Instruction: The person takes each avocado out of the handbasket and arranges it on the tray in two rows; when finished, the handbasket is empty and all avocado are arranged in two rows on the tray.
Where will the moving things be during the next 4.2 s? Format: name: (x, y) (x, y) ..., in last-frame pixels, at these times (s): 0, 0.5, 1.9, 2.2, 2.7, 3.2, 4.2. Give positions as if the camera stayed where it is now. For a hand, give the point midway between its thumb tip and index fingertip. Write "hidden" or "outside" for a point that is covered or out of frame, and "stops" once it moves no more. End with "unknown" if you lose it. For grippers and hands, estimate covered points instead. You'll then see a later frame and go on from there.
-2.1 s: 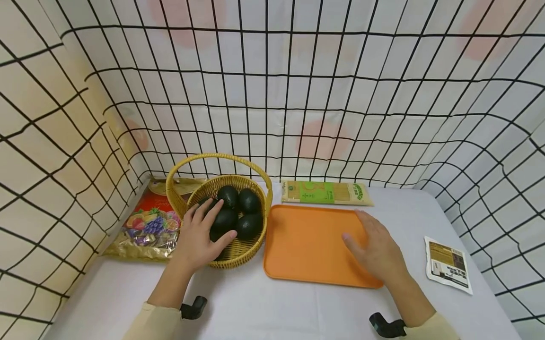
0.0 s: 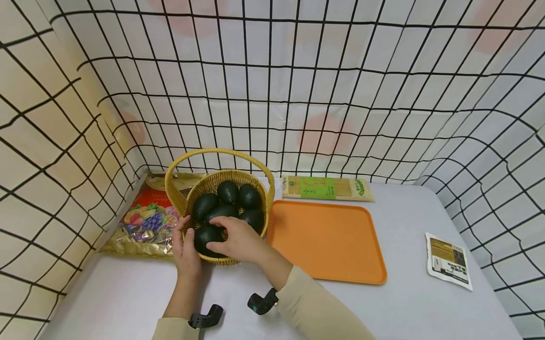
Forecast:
dark green avocado: (208, 240) (207, 240) (208, 228) (210, 220) (218, 216) (234, 220) (286, 216)
right hand: (213, 232) (210, 234) (210, 226) (213, 218) (222, 213) (240, 218) (290, 209)

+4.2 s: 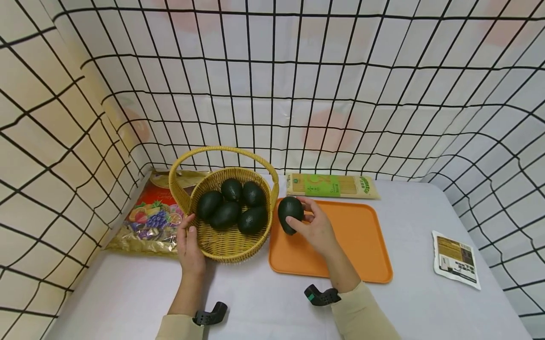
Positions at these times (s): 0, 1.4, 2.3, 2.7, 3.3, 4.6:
dark green avocado: (290, 214) (284, 203) stops
right hand: (294, 208) (288, 196) (292, 194) (285, 198) (245, 204) (225, 212)

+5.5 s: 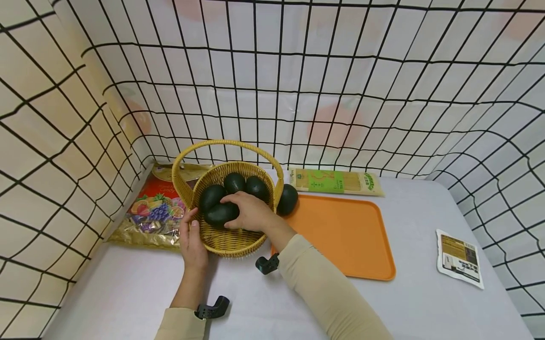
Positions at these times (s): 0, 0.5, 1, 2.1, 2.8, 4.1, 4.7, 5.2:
dark green avocado: (222, 213) (219, 208) (221, 201) (264, 214) (299, 204) (329, 202) stops
right hand: (227, 213) (224, 209) (229, 202) (268, 215) (305, 205) (331, 201) stops

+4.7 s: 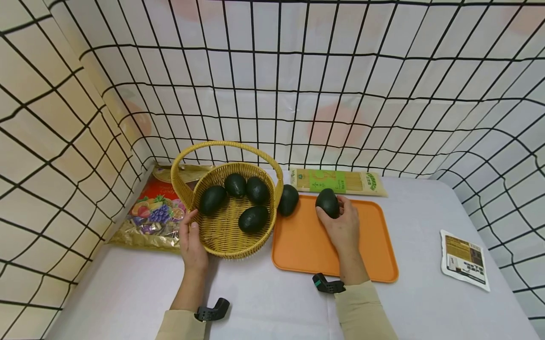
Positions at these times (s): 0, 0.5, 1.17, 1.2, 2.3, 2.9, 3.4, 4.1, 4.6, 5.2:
dark green avocado: (253, 219) (253, 219) (253, 219) (253, 219) (253, 219) (253, 219) (253, 219) (249, 220) (242, 227) (240, 231)
right hand: (330, 202) (331, 202) (330, 202) (329, 202) (335, 199) (314, 196) (269, 214) (241, 220) (241, 225) (240, 232)

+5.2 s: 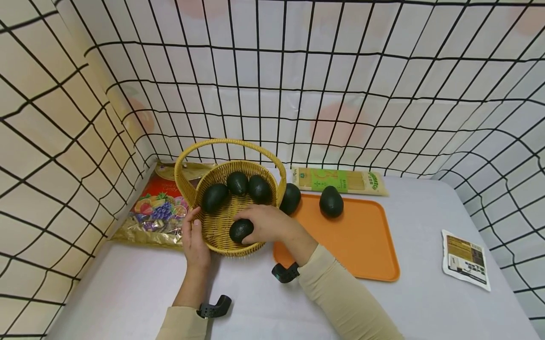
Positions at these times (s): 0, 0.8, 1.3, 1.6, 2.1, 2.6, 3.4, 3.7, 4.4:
dark green avocado: (243, 230) (241, 225) (253, 221) (269, 220) (305, 216) (340, 204) (365, 210) (363, 209) (373, 208)
right hand: (242, 230) (239, 225) (251, 221) (268, 221) (304, 215) (341, 198) (377, 200) (371, 198) (376, 200)

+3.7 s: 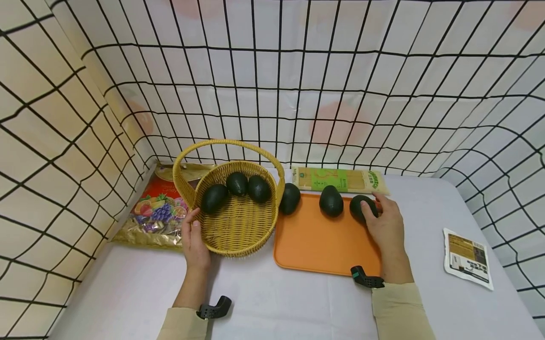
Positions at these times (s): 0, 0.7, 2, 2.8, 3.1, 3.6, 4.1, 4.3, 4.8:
right hand: (372, 197) (377, 199) (373, 200) (375, 200) (377, 199) (367, 189) (293, 203) (262, 205) (228, 192)

